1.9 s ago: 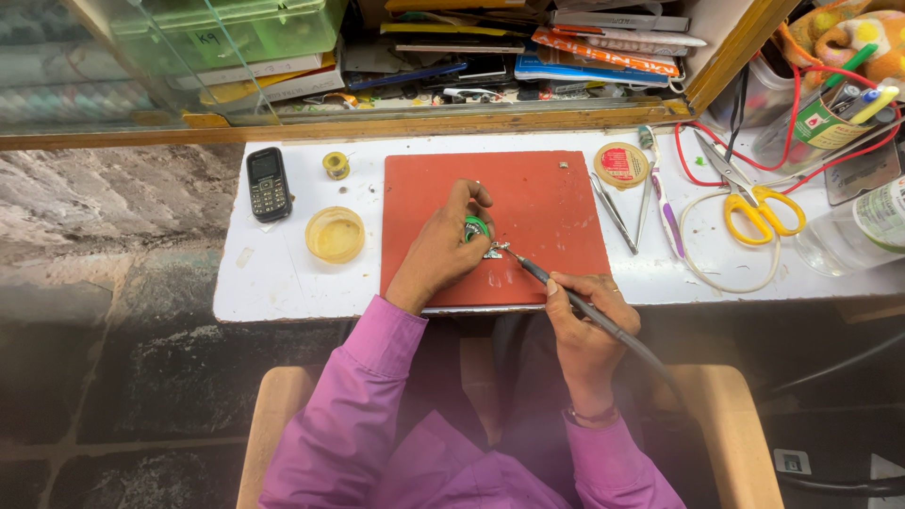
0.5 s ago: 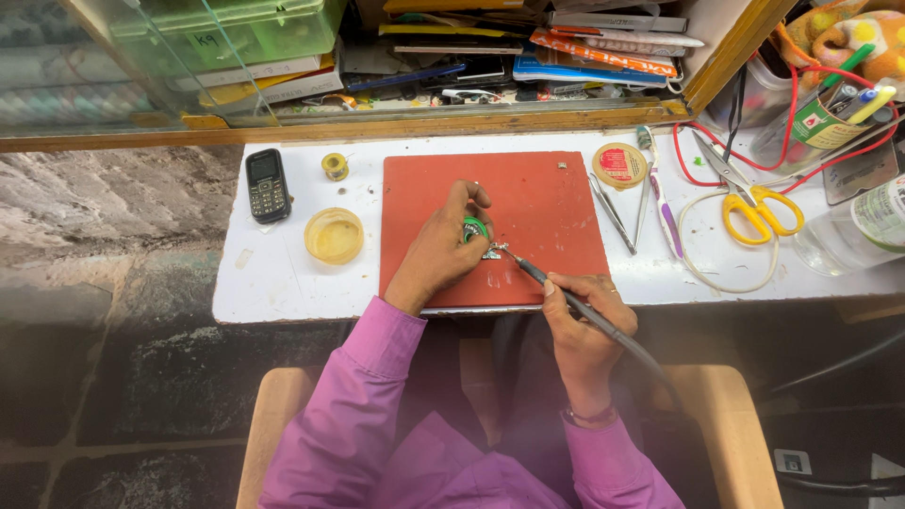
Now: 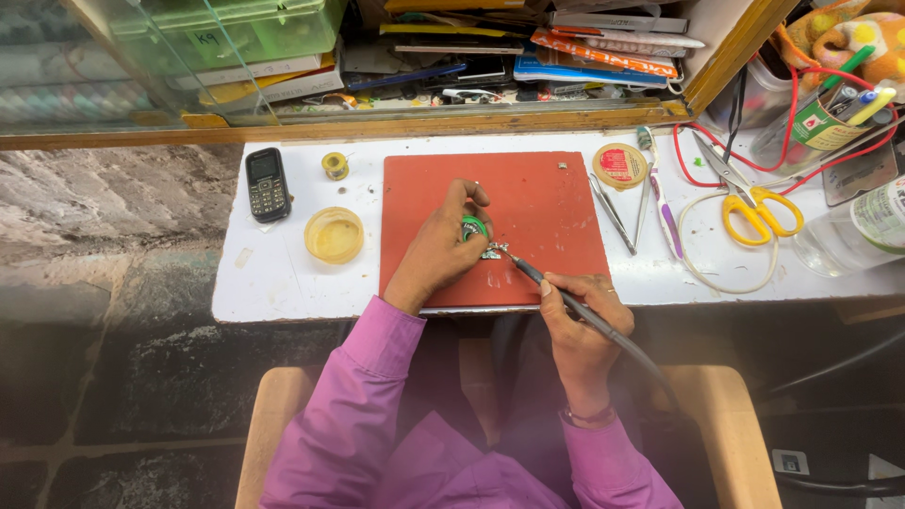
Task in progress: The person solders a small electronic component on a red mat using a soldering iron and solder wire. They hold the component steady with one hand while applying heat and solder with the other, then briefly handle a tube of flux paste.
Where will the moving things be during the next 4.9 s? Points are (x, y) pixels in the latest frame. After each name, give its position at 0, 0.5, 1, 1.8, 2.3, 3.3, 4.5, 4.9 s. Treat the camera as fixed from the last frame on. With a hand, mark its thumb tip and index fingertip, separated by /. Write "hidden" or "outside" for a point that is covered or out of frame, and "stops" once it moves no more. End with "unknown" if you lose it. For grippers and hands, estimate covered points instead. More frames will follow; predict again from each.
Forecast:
black soldering iron: (570, 301) (586, 295) (590, 295) (588, 298) (584, 299) (571, 299) stops
green spool of solder wick: (472, 229) (449, 209) (442, 204) (430, 212) stops
left hand: (479, 234)/(478, 203) (457, 206)/(452, 183) (470, 232)/(470, 206) (480, 258)/(476, 244) stops
right hand: (549, 284)/(554, 276) (567, 280)/(572, 270) (572, 280)/(575, 270) (571, 281)/(574, 272) (566, 284)/(572, 277) (552, 283)/(557, 274) (546, 282)/(552, 272) (544, 281)/(551, 271)

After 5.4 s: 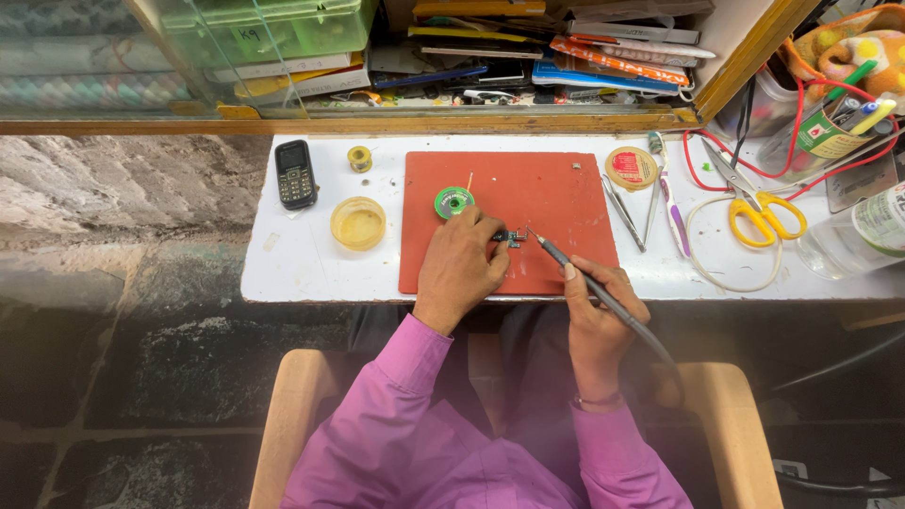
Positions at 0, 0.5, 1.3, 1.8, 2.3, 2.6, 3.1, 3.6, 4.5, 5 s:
black soldering iron: (588, 281) (597, 282) (618, 275) (640, 278) (629, 274) (634, 256) (593, 212) stops
left hand: (504, 246)/(500, 236) (502, 245)/(499, 234) (491, 236)/(490, 209) (472, 222)/(462, 211) (475, 216)/(442, 183) (490, 226)/(483, 229) (511, 240)/(501, 238) (506, 239)/(497, 236) (488, 236)/(475, 222) (504, 255)/(488, 230)
right hand: (570, 268)/(577, 259) (582, 268)/(587, 258) (619, 274)/(621, 262) (631, 267)/(635, 256) (613, 260)/(617, 254) (638, 254)/(644, 247) (608, 200)/(573, 202) (668, 211)/(646, 210) outside outside

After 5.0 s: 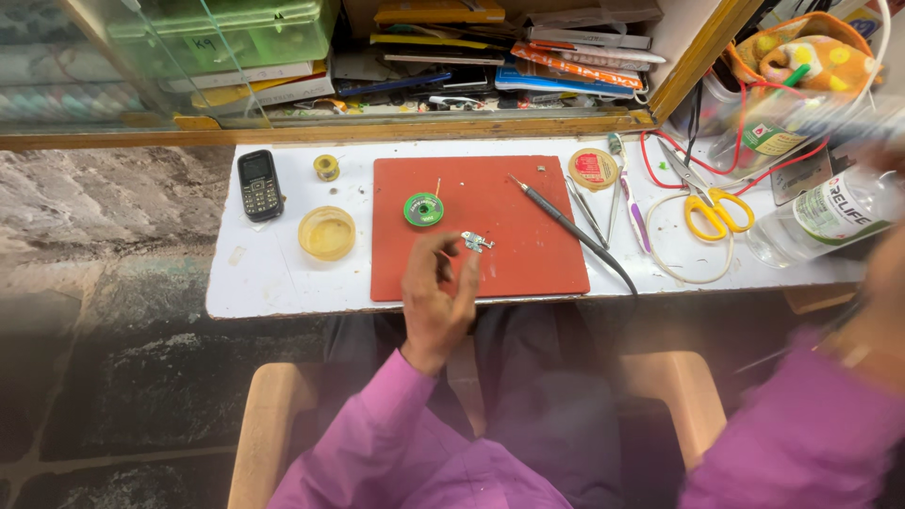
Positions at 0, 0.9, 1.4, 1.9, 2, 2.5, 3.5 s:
flux paste tube: (834, 123) (551, 330) (553, 326) (586, 305) (586, 305) (578, 292) (568, 283)
small blue tube cap: hidden (492, 339) (485, 334) (373, 271) (360, 270) (272, 260) (272, 260)
left hand: (476, 261)/(460, 237) (508, 356)/(499, 328) (508, 346)/(492, 330) (393, 265)/(379, 264) (375, 265)/(362, 254) (456, 265)/(441, 232) (486, 252)/(475, 246)
right hand: (843, 226)/(841, 208) (585, 322)/(581, 312) (585, 320)/(592, 313) (621, 308)/(623, 299) (624, 304)/(618, 294) (616, 297)/(602, 296) (606, 291)/(600, 290)

